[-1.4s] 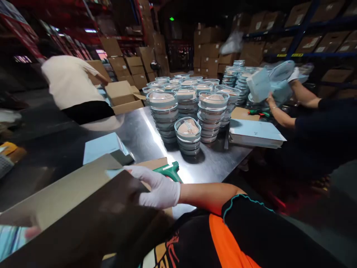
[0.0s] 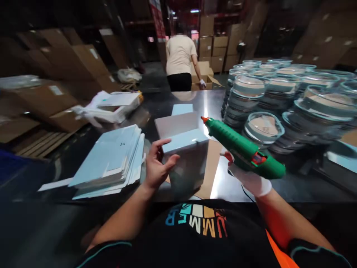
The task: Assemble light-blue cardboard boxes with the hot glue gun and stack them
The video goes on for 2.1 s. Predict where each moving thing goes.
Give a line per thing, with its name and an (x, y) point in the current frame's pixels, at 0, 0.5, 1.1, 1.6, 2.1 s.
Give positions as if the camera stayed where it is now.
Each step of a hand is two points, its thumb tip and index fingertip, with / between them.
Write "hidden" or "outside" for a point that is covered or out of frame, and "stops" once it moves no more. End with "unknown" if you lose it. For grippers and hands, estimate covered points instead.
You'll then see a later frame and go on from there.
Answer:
green hot glue gun: hidden (222, 138) (239, 155) stops
light-blue cardboard box: (185, 155) (183, 147) (196, 157) (191, 162) (192, 89)
left hand: (178, 152)/(168, 141) (185, 156)/(175, 143) (185, 157)/(179, 144) (179, 163)/(183, 154) (189, 139)/(187, 126)

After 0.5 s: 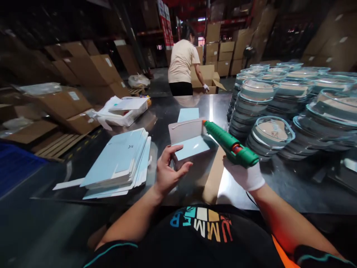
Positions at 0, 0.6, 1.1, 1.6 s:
green hot glue gun: (230, 144) (248, 161) stops
light-blue cardboard box: (190, 151) (202, 161) (197, 167) (199, 95)
left hand: (191, 161)/(182, 147) (191, 162)/(185, 148) (186, 168)/(189, 158) (195, 143)/(194, 130)
right hand: (222, 156)/(226, 160) (224, 143)/(217, 137) (208, 169)/(199, 164) (268, 142)/(271, 139)

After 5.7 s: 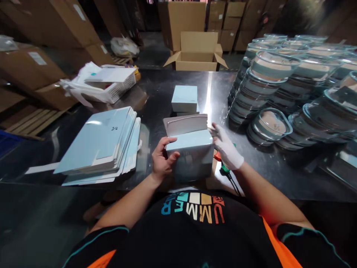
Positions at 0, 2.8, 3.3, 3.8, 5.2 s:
light-blue cardboard box: (190, 149) (214, 105) stops
light-blue cardboard box: hidden (175, 135) (185, 143) (196, 152) (182, 150)
left hand: (178, 153)/(175, 141) (164, 141)/(167, 141) (177, 146)/(176, 137) (186, 167)/(176, 144) (165, 151)/(164, 133)
right hand: (210, 137)/(208, 132) (204, 131)/(197, 116) (221, 153)/(202, 118) (226, 143)/(210, 138) unknown

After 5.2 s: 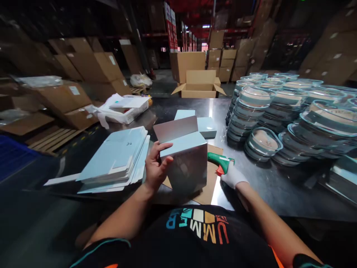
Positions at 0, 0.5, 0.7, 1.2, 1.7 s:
green hot glue gun: hidden hidden hidden (229, 156) (237, 182)
light-blue cardboard box: (184, 158) (190, 156) (196, 150) (196, 162) (198, 166)
left hand: (171, 157)/(171, 146) (188, 156)/(182, 146) (196, 159)/(189, 150) (187, 154)/(183, 145) (189, 159)/(182, 150)

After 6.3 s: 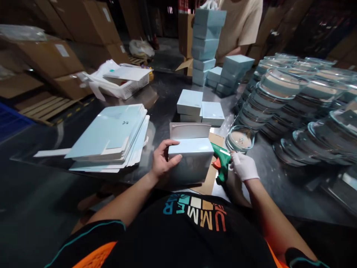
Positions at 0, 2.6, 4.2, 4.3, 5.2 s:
green hot glue gun: (222, 159) (222, 159) (268, 149) (264, 151) (234, 165)
light-blue cardboard box: (191, 155) (215, 106) stops
light-blue cardboard box: hidden (199, 151) (190, 149) (193, 144) (197, 158)
left hand: (181, 155)/(177, 145) (186, 161)/(175, 136) (185, 151)/(177, 137) (192, 154)/(185, 139) (182, 149)/(177, 134)
right hand: (223, 147)/(223, 153) (220, 144)/(208, 128) (243, 163)/(240, 160) unknown

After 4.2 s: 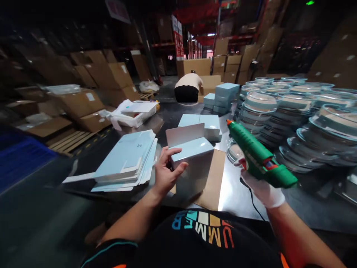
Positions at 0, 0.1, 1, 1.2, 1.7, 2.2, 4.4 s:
green hot glue gun: (257, 154) (252, 157) (228, 170) (228, 170) (228, 170) (228, 170) hidden
light-blue cardboard box: (191, 160) (193, 155) (197, 167) (205, 167) (198, 172) hidden (195, 162)
lidded glass food container: (236, 154) (236, 154) (236, 154) (236, 154) (236, 154) (245, 155) hidden
left hand: (187, 161)/(180, 152) (193, 163)/(186, 152) (184, 159)/(180, 149) (193, 165)/(189, 154) (192, 172)/(196, 159) unknown

